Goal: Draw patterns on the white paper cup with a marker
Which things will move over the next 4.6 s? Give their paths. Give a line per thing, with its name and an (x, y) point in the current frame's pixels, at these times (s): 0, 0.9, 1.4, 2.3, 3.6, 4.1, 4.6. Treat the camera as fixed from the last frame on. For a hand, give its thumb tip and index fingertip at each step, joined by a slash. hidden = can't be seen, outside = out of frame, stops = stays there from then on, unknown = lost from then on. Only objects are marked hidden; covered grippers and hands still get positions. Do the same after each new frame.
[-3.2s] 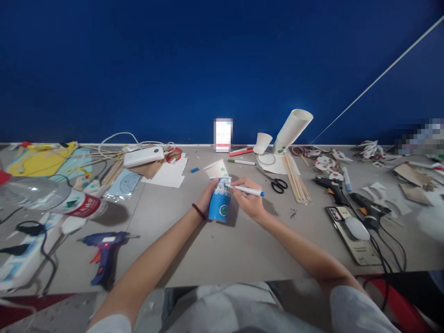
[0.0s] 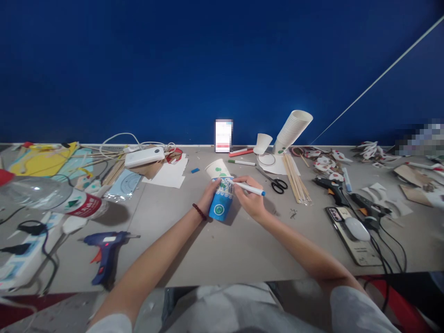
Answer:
white marker with blue end: (249, 188) (250, 190) (249, 188) (252, 187) (257, 184) (258, 184) (263, 171)
right hand: (236, 184)/(233, 184) (236, 186)/(233, 187) (237, 184)/(234, 184) (240, 184)/(237, 184) (242, 179)/(242, 181) (245, 177)/(244, 177) (255, 164)/(252, 161)

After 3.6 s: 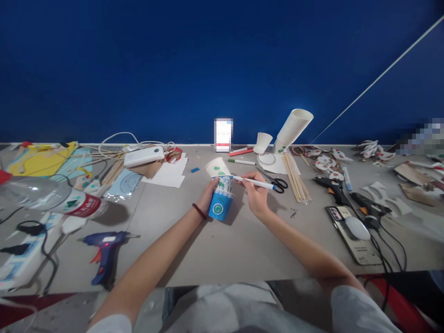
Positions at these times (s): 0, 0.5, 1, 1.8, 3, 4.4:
white marker with blue end: (257, 183) (259, 183) (264, 170) (249, 176) (254, 174) (242, 186)
blue marker cap: (195, 170) (195, 170) (195, 170) (195, 170) (215, 173) (219, 187)
left hand: (220, 176)/(226, 178) (217, 174)/(227, 176) (212, 174)/(224, 175) (224, 177)/(226, 182) (215, 173)/(215, 171) (219, 182)/(227, 175)
right hand: (242, 178)/(242, 180) (245, 177)/(243, 177) (255, 163)/(252, 161) (237, 175)/(239, 168) (243, 172)/(241, 171) (226, 190)/(223, 190)

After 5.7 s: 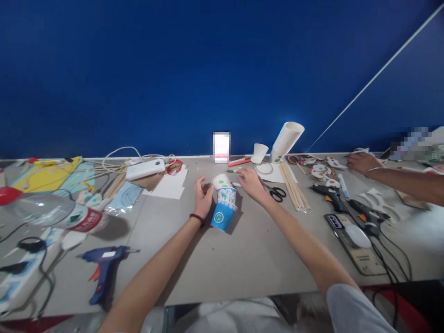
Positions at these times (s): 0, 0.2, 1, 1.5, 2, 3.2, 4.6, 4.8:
blue and white paper cup craft: (225, 203) (225, 203) (225, 203) (225, 203) (225, 203) (225, 203) (223, 195) (223, 188)
white marker with green end: (237, 172) (238, 172) (230, 187) (229, 191) hidden (250, 185) (259, 186) (259, 179)
green marker cap: (230, 171) (230, 171) (221, 185) (223, 192) (224, 201) (202, 185) (202, 187) hidden
left hand: (211, 187)/(205, 179) (211, 187)/(205, 179) (219, 189)/(219, 180) (222, 187)/(221, 185) (233, 203)/(226, 203) (202, 189)/(204, 188) (218, 180)/(223, 179) (219, 178)/(221, 173)
right hand: (239, 177)/(234, 172) (234, 171)/(232, 168) (226, 188)/(220, 183) (226, 190)/(219, 184) (232, 199)/(227, 202) (245, 180)/(249, 179) (242, 179)/(236, 176) (240, 178)/(238, 174)

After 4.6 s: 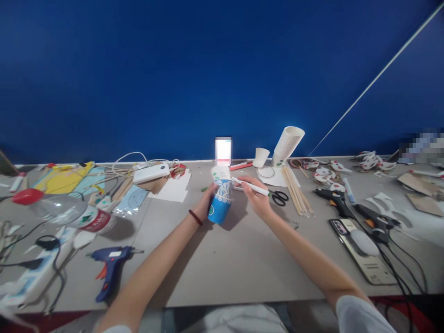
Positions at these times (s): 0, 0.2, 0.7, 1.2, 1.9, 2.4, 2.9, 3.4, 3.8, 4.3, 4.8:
blue and white paper cup craft: (221, 196) (221, 190) (216, 180) stops
white marker with green end: (253, 187) (251, 182) (251, 166) (247, 177) stops
left hand: (220, 184)/(225, 182) (221, 181)/(223, 176) (218, 169)/(223, 168) (220, 176)/(222, 172) (220, 175)/(221, 172) (221, 176)/(219, 172) (221, 175)/(220, 171) (220, 175)/(220, 171) (221, 175)/(222, 171) stops
right hand: (242, 183)/(237, 180) (241, 182)/(239, 177) (236, 164)/(235, 163) (233, 177)/(231, 175) stops

